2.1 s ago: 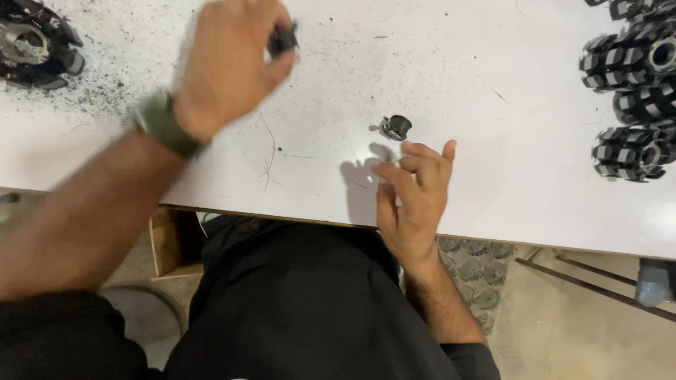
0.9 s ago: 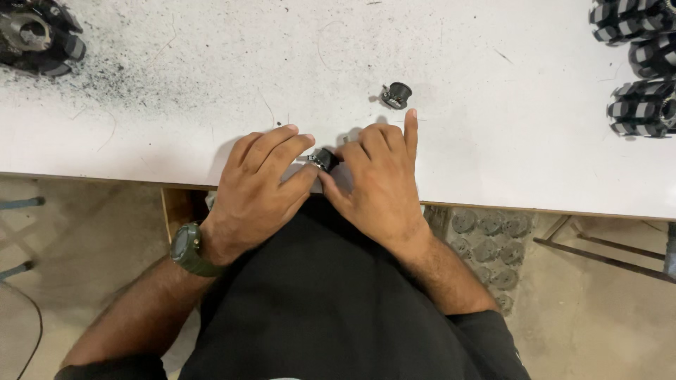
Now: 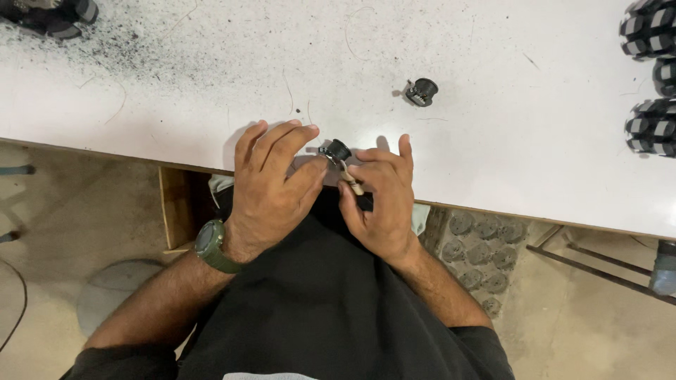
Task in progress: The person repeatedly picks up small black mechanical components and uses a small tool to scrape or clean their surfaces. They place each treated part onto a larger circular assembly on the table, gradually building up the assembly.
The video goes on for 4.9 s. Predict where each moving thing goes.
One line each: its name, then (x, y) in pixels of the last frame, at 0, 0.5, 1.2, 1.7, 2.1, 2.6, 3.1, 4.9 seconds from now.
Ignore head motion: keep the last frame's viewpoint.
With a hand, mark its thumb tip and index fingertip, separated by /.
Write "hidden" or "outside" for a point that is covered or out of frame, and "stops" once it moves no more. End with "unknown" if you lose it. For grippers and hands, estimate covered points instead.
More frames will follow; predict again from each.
small black coil bobbin: (336, 152) (337, 154) (334, 152) (333, 152) (336, 152) (332, 157) (329, 166) (413, 89)
small blade with taped grip: (352, 180) (350, 184) (347, 191) (349, 185) (362, 134) (355, 140) (350, 141) (415, 108)
left hand: (323, 169)/(322, 162) (326, 169)/(324, 169) (323, 168)/(322, 165) (318, 164)/(317, 159) (315, 163)/(311, 158) (304, 162)/(305, 160) (309, 163)/(308, 158) unknown
right hand: (346, 181)/(352, 172) (342, 178)/(345, 173) (341, 184)/(343, 184) (344, 178)/(342, 177) (335, 165)/(348, 142) (328, 172)/(342, 154) (327, 178)/(337, 157) (412, 116)/(411, 104)

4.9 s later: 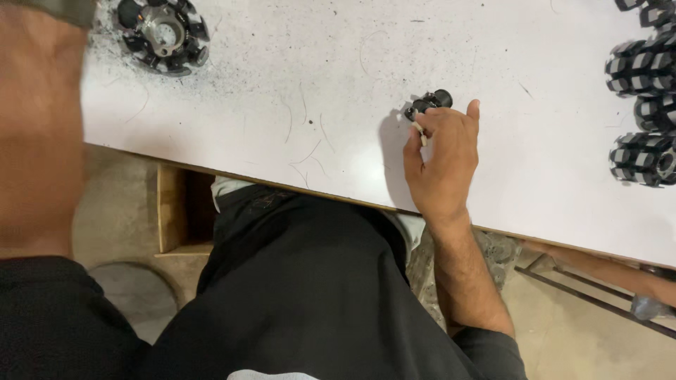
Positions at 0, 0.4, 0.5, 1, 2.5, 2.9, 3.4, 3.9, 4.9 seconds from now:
small black coil bobbin: hidden (305, 36) (330, 119) (352, 167) (348, 168) (348, 169) (350, 163) (343, 172) (347, 180)
small blade with taped grip: (419, 127) (391, 144) (384, 149) (372, 154) (359, 201) (355, 197) (383, 163) (362, 154) (352, 196)
right hand: (415, 133)/(416, 122) (404, 159)/(397, 148) (373, 178)/(376, 158) (346, 184)/(364, 166) (351, 194)/(358, 194) (352, 189)/(353, 194) (362, 187)/(370, 170) (335, 185)/(351, 163) (347, 200)/(353, 198)

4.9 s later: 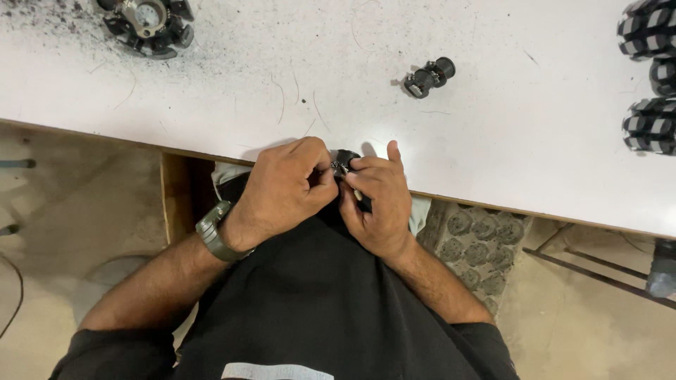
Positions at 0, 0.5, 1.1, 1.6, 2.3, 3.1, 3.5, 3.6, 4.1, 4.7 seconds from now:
small blade with taped grip: (351, 177) (354, 186) (488, 139) (475, 128) (413, 134) (363, 137) (361, 160) stops
round black stator with metal hub: (147, 18) (147, 18) (147, 18) (147, 18) (297, 101) (332, 145) stops
left hand: (328, 173)/(318, 170) (331, 176)/(320, 174) (464, 119)/(491, 53) (346, 169)/(355, 111) (284, 134)/(310, 61) (323, 150)/(318, 138) (333, 150)/(331, 137) (330, 150)/(329, 139) (335, 152)/(335, 142) (334, 147)/(329, 143)
right hand: (346, 182)/(351, 179) (348, 181)/(350, 180) (482, 151)/(506, 144) (470, 139)/(474, 138) (412, 143)/(420, 140) (361, 145)/(370, 136) (356, 161)/(363, 150) (353, 162)/(361, 151) (351, 156)/(357, 147) (351, 156)/(358, 148)

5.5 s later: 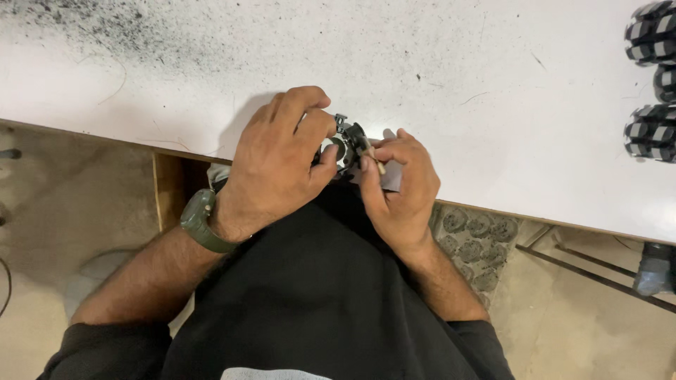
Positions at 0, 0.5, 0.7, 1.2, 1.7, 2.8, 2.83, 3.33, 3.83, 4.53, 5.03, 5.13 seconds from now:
small blade with taped grip: (374, 157) (371, 151) (370, 152) (369, 157) (358, 168) (359, 166) (358, 166) (359, 161) (466, 122) (419, 142) (370, 152) (365, 163)
round black stator with metal hub: (337, 149) (336, 151) (335, 151) (341, 156) (339, 158) (343, 158) (343, 158) (347, 158) (449, 121) (455, 116) stops
round black stator with metal hub: hidden hidden hidden hidden hidden hidden hidden hidden outside (350, 126) (343, 144) (343, 143)
left hand: (329, 147)/(326, 125) (327, 137)/(325, 126) (327, 142)/(331, 126) (330, 148)/(335, 133) (320, 150)/(324, 138) (323, 156)/(326, 143) (323, 157)/(326, 142) (328, 160)/(331, 146) outside (344, 159)/(361, 143) (328, 152)/(327, 137) (326, 152)/(328, 135)
right hand: (368, 155)/(379, 150) (361, 150)/(372, 146) (360, 150)/(372, 143) (357, 154)/(367, 146) (347, 163)/(355, 158) (350, 160)/(357, 159) (349, 160)/(357, 159) (354, 161)/(359, 160) (457, 120)/(472, 115) (412, 146)/(425, 140) (360, 153)/(369, 144) (356, 161)/(365, 152)

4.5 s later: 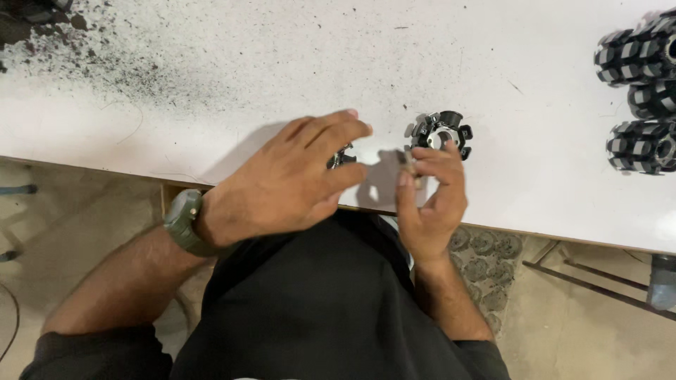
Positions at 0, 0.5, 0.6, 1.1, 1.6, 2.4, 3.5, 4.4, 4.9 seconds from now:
small blade with taped grip: (410, 165) (364, 176) (360, 186) (354, 188) (359, 189) (364, 181) (352, 182) (347, 180) (447, 148)
round black stator with metal hub: (338, 156) (328, 172) (328, 172) (329, 172) (330, 170) (331, 176) (333, 180) (335, 182) (430, 153)
round black stator with metal hub: hidden hidden hidden hidden hidden hidden hidden (389, 48) (414, 31)
left hand: (340, 184)/(354, 169) (324, 178)/(323, 164) (323, 178)/(324, 162) (327, 181)/(328, 173) (329, 174)/(327, 169) (327, 172)/(322, 154) (319, 171)/(319, 158) (323, 183)/(324, 171) (411, 85)/(410, 21)
right hand: (403, 169)/(415, 164) (356, 178)/(362, 169) (352, 185)/(359, 177) (347, 187)/(352, 177) (350, 187)/(356, 179) (357, 179)/(362, 176) (343, 182)/(349, 176) (342, 184)/(349, 181) (441, 149)/(448, 149)

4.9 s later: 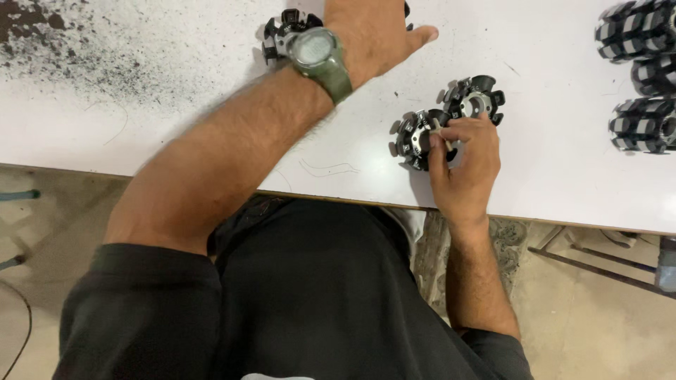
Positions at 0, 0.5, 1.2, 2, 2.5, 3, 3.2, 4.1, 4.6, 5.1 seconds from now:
small blade with taped grip: (441, 135) (466, 119) (363, 185) (364, 186) (366, 184) (365, 180) (366, 181) (369, 173) (370, 168) (364, 177)
round black stator with metal hub: (425, 140) (451, 127) stops
round black stator with metal hub: (405, 15) (339, 170) (335, 165) (336, 163) (338, 163) (340, 163) (341, 164) (336, 171) (334, 166) (338, 169)
left hand: (403, 71)/(399, 4) (332, 209)/(384, 145) (334, 169)/(336, 156) (334, 166)/(332, 164) (336, 166)/(334, 163) (338, 168)/(336, 162) (341, 170)/(336, 166) (329, 160)/(335, 145) (332, 149)/(332, 142) (330, 153)/(332, 140)
right hand: (436, 136)/(443, 136) (462, 121)/(471, 124) (355, 182)/(362, 173) (354, 183)/(362, 172) (355, 180)/(361, 172) (354, 175)/(357, 165) (355, 177)/(355, 165) (362, 172)/(368, 165) (361, 167)/(369, 159) (354, 172)/(362, 165)

